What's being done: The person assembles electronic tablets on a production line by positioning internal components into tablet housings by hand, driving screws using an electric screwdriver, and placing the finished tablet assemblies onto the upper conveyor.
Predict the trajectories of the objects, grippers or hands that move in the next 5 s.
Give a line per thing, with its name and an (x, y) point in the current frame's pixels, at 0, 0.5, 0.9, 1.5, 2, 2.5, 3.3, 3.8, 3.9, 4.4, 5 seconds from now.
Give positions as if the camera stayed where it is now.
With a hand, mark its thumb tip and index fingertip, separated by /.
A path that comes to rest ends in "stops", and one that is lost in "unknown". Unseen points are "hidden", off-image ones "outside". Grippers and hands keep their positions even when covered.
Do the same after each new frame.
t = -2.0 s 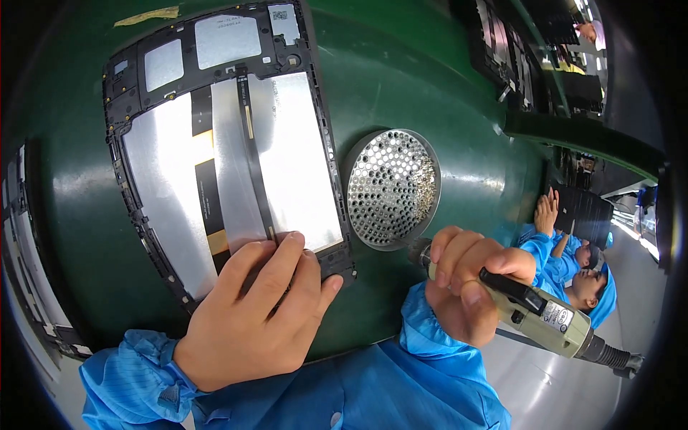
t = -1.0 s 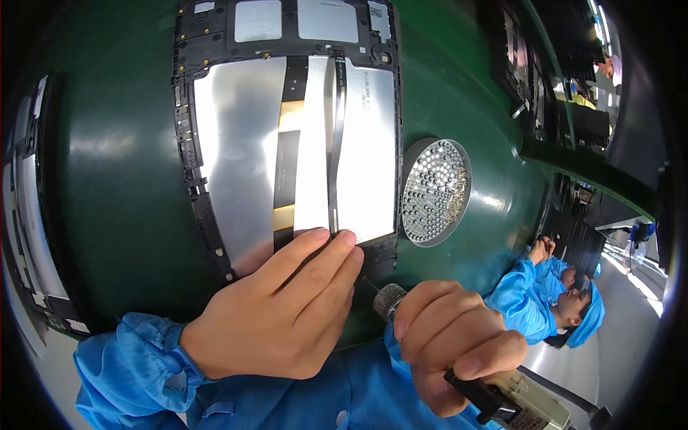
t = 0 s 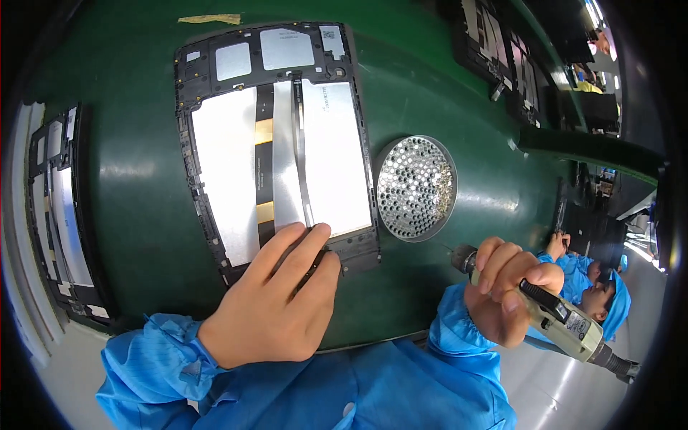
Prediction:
pale green electric screwdriver: (550, 315) (550, 299) (560, 269) (544, 248) (537, 239) (544, 246) (547, 252) (548, 250) (547, 251) (550, 253) (559, 296)
black tablet housing with silver panels: (277, 150) (296, 159) (268, 9) hidden hidden hidden hidden hidden hidden hidden hidden
black tablet housing with silver panels: (484, 39) (484, 39) (484, 39) (484, 39) outside (266, 164) (250, 159) (250, 159) (250, 159) (252, 164) (281, 143)
left hand: (322, 293)/(319, 278) (321, 281)/(320, 274) (234, 139)/(243, 114) (388, 46)/outside outside (212, 276)/(233, 234) (293, 293)/(307, 282) (288, 282)/(306, 260) (286, 276)/(305, 249) (291, 289)/(302, 274) (318, 278)/(343, 259)
right hand: (509, 304)/(540, 275) (513, 289)/(540, 262) (533, 262)/(551, 220) (522, 237)/(540, 204) (508, 228)/(532, 204) (513, 234)/(537, 207) (522, 241)/(537, 204) (521, 239)/(536, 203) (521, 239)/(537, 202) (523, 242)/(538, 204) (518, 288)/(552, 247)

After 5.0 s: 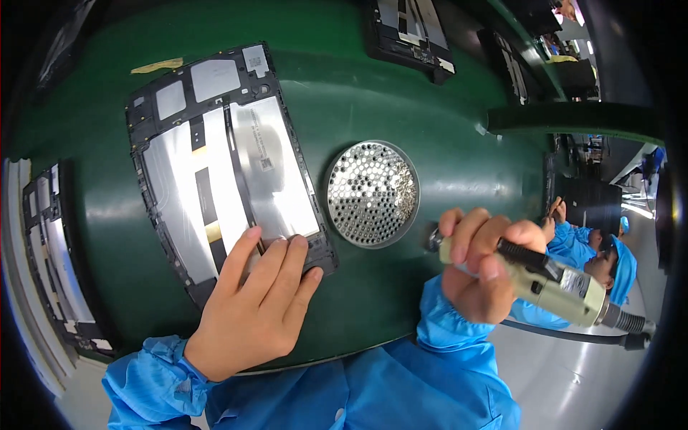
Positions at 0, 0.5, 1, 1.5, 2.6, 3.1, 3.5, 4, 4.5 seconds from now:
pale green electric screwdriver: (541, 279) (508, 244) (505, 250) (468, 344) (520, 237) (511, 237) (469, 373) (410, 396) (512, 313)
black tablet housing with silver panels: (226, 175) (227, 167) (224, 170) (222, 173) (229, 164) (228, 167) (237, 180) (220, 182) (250, 161)
left hand: (291, 295)/(310, 273) (300, 295)/(308, 274) (299, 298)/(321, 276) (308, 299)/(316, 277) (302, 294)/(323, 274) (298, 301)/(317, 281) (303, 301)/(308, 288) (298, 306)/(298, 293) (312, 280)/(314, 260)
right hand: (489, 278)/(522, 225) (448, 245)/(470, 197) (444, 247)/(478, 203) (390, 353)/(427, 308) (462, 231)/(490, 188) (450, 232)/(476, 188) (395, 374)/(432, 344) (333, 380)/(362, 346) (440, 306)/(483, 276)

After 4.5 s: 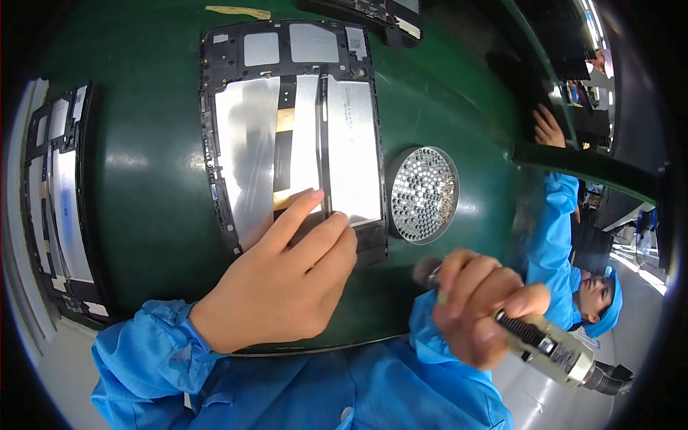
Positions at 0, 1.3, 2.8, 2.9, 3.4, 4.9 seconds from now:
pale green electric screwdriver: (534, 342) (540, 280) (525, 261) (526, 263) (523, 258) (534, 260)
black tablet housing with silver panels: (296, 140) (174, 167) hidden hidden hidden hidden
black tablet housing with silver panels: (62, 202) (62, 202) (62, 202) (62, 202) (62, 202) (62, 236)
left hand: (330, 280)/(335, 258) (255, 251)/(218, 199) (110, 71)/(139, 3) (107, 75)/(126, 5) unknown
right hand: (471, 328)/(517, 307) (510, 261)/(532, 246) (497, 244)/(515, 232) (498, 244)/(516, 232) (493, 241)/(513, 228) (505, 243)/(523, 228)

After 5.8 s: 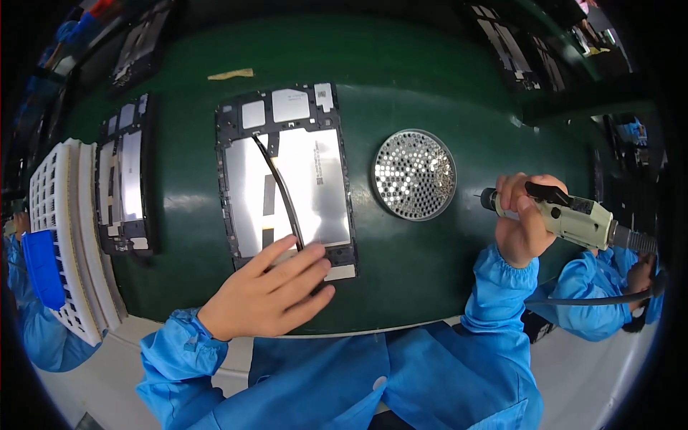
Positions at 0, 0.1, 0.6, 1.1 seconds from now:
left hand: (305, 296)/(321, 286) (302, 298)/(321, 290) (324, 278)/(330, 263) (330, 295)/(337, 281)

